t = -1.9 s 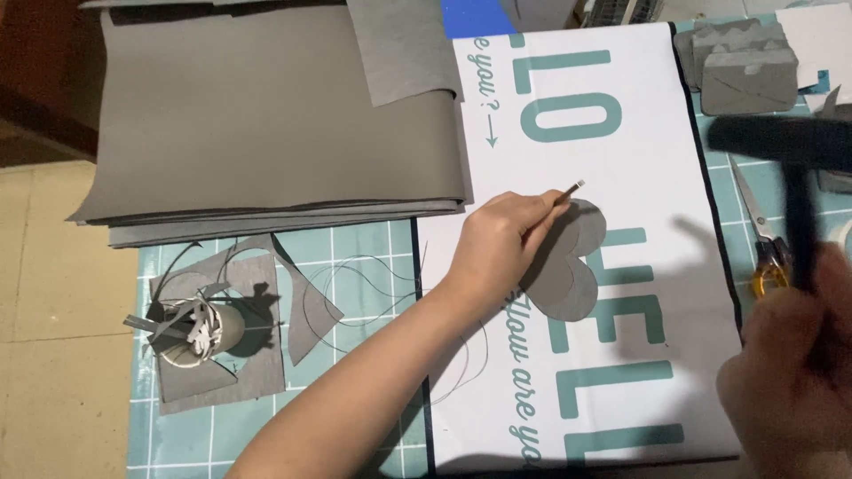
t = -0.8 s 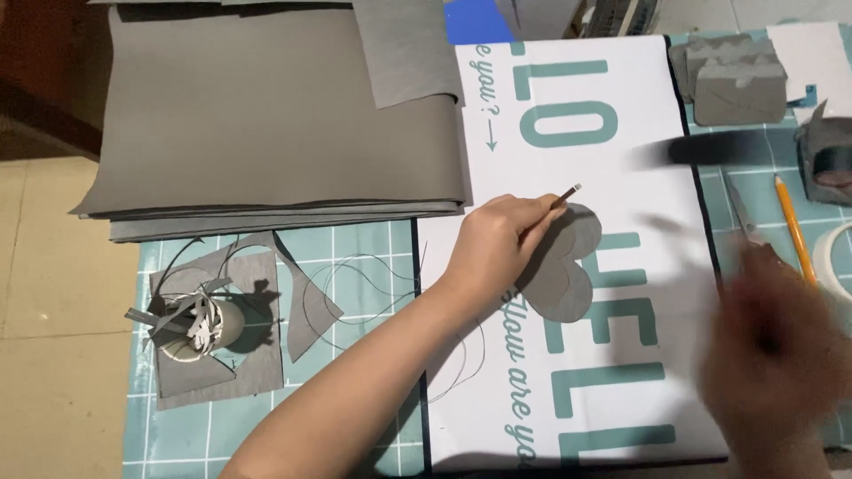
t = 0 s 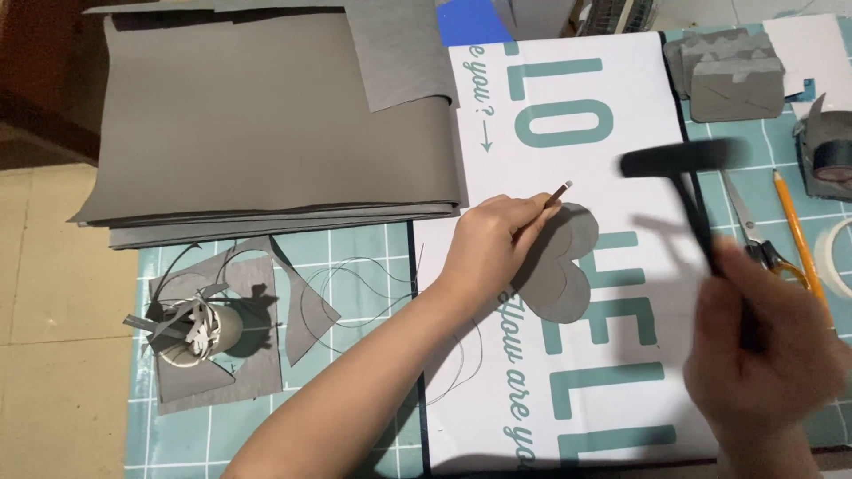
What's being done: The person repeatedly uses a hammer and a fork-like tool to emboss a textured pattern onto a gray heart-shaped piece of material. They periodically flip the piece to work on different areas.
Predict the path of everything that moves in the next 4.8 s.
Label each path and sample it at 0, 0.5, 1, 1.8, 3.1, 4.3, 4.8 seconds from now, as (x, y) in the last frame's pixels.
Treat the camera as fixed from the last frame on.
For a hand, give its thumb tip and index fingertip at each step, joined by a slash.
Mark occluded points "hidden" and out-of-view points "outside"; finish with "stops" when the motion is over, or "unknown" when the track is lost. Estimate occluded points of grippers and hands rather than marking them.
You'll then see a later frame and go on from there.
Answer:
small black hammer: (692, 206) (666, 198) (709, 185) (696, 186) (606, 220) (788, 187) (699, 195)
right hand: (684, 270)/(686, 243) (690, 256)/(699, 226) (710, 270)/(711, 231) (709, 277)/(714, 239) (642, 276)/(639, 243) (752, 284)/(766, 264) (703, 283)/(712, 248)

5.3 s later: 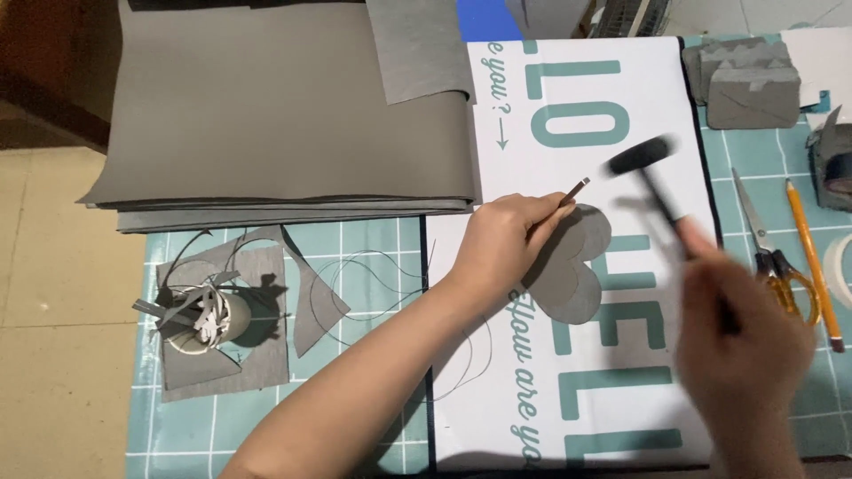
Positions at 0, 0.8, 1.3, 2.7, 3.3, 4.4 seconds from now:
metal fork-like pronged chisel: (570, 197) (572, 204) (559, 196) (522, 171) (518, 178) (514, 184)
gray layered heart-shaped piece: (568, 263) (566, 274) (568, 265) (558, 245) stops
left hand: (563, 210)/(563, 219) (535, 235)/(537, 194) (547, 302)/(554, 260) (582, 305)/(563, 250) (580, 295)/(561, 249) (581, 293)/(563, 249)
right hand: (688, 266)/(690, 227) (560, 204)/(565, 201) (541, 218)/(543, 215) (520, 192)/(516, 183) (515, 203)/(520, 200) (512, 208)/(514, 200)

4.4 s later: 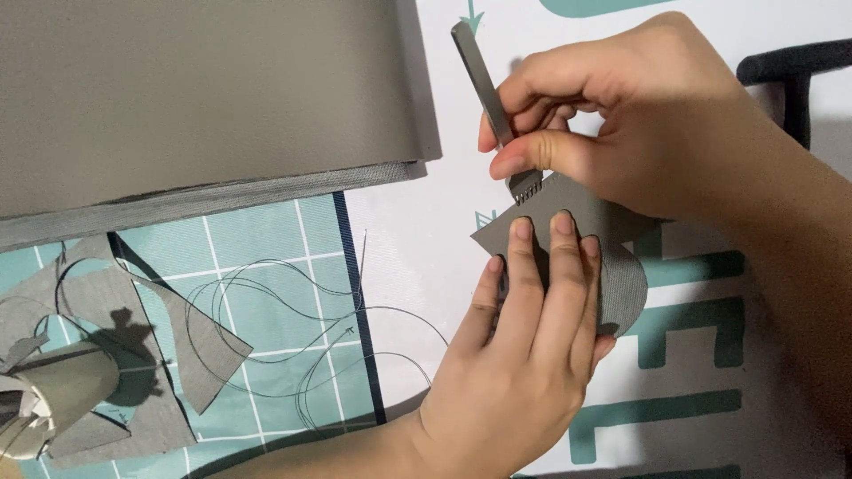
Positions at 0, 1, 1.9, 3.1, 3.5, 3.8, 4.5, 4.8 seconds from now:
small black hammer: (796, 112) (796, 112) (796, 112) outside outside (723, 256) (764, 230) outside
metal fork-like pronged chisel: (497, 117) (508, 142) (582, 226) (575, 204) (576, 199) (574, 204) (573, 197) (570, 204)
gray layered heart-shaped piece: (580, 233) (588, 248) (614, 295) (605, 289) (606, 291) (604, 296) (601, 294) (595, 298)
left hand: (618, 330)/(589, 242) (607, 324)/(582, 266) (569, 238)/(603, 206) (557, 234)/(587, 190) (561, 232)/(585, 197) (557, 235)/(585, 198) stops
right hand: (494, 164)/(498, 150) (505, 192)/(533, 181) (731, 168)/(750, 106) outside outside outside/(835, 370) outside outside

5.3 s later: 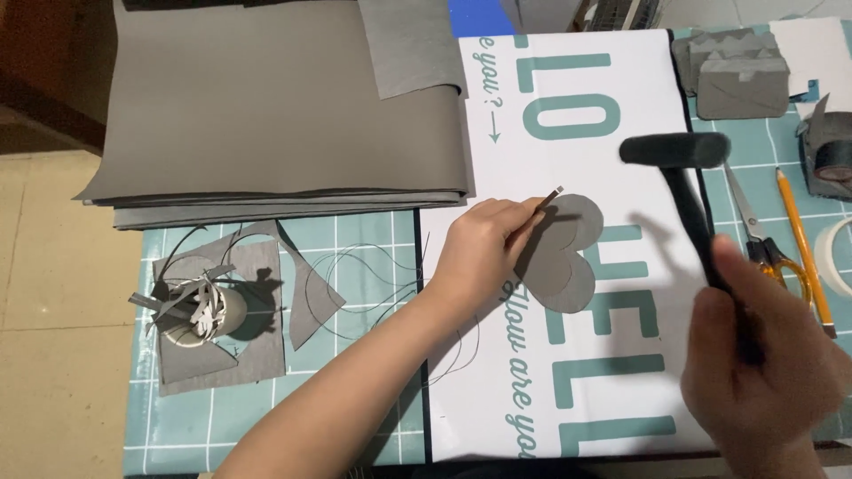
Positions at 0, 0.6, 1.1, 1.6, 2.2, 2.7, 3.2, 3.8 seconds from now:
small black hammer: (692, 213) (642, 216) (708, 204) (629, 213) (752, 214) (612, 219) stops
right hand: (693, 285)/(694, 244) (687, 284)/(687, 244) (690, 287)/(685, 253) (710, 289)/(715, 252) (704, 296)/(701, 254) (699, 285)/(682, 280) (665, 286)/(657, 264) (671, 284)/(668, 260)

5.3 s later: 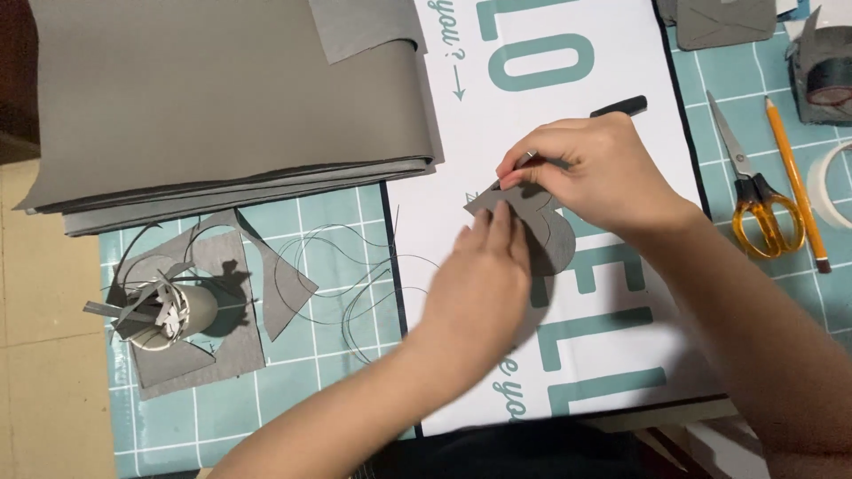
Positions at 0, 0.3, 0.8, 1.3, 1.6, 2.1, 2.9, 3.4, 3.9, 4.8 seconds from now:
metal fork-like pronged chisel: (516, 165) (518, 162) (502, 146) (478, 129) (500, 72) (625, 87) (612, 117) (608, 119) (612, 121) (606, 133)
gray layered heart-shaped piece: (535, 224) (533, 220) (529, 213) (535, 207) (536, 196) (532, 200) (550, 190) (555, 195) (548, 197) (553, 235)
left hand: (500, 268)/(510, 219) (523, 273)/(519, 233) (523, 262)/(521, 226) (514, 253)/(524, 211) (523, 250)/(527, 211) (528, 224)/(490, 161) (533, 203)/(516, 196) (539, 210)/(517, 206) (497, 183)/(497, 162) (551, 279)/(535, 260)
right hand: (513, 169)/(503, 174) (515, 162)/(502, 176) (503, 151)/(495, 163) (471, 135)/(480, 144) (488, 58)/(480, 68) (616, 79)/(589, 92) (578, 158)/(614, 123) (574, 153)/(611, 125) (565, 164)/(604, 138) (600, 97)/(584, 140)

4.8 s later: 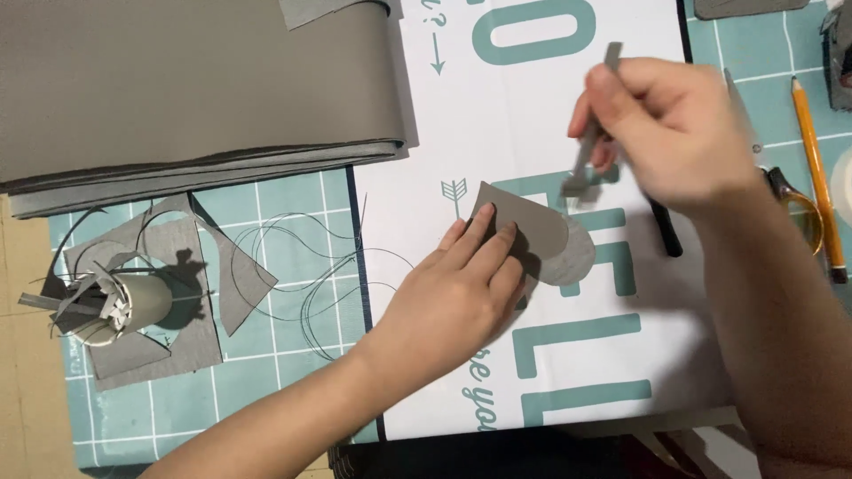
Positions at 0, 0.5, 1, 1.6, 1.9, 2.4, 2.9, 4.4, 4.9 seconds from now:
metal fork-like pronged chisel: (594, 122) (530, 135) (530, 134) (535, 133) (535, 131) (537, 130) (538, 131) (544, 119) (540, 130)
left hand: (525, 286)/(510, 263) (530, 293)/(521, 243) (524, 280)/(518, 242) (521, 281)/(518, 242) (521, 280)/(517, 241) (519, 278)/(518, 239) (519, 276)/(518, 240) (518, 268)/(520, 238) (517, 270)/(520, 238)
right hand: (588, 78)/(569, 129) (513, 137)/(515, 138) (510, 144)/(518, 136) (520, 141)/(530, 138) (518, 141)/(529, 138) (517, 142)/(532, 137) (516, 142)/(533, 139) (530, 103)/(539, 139) (516, 136)/(527, 137)

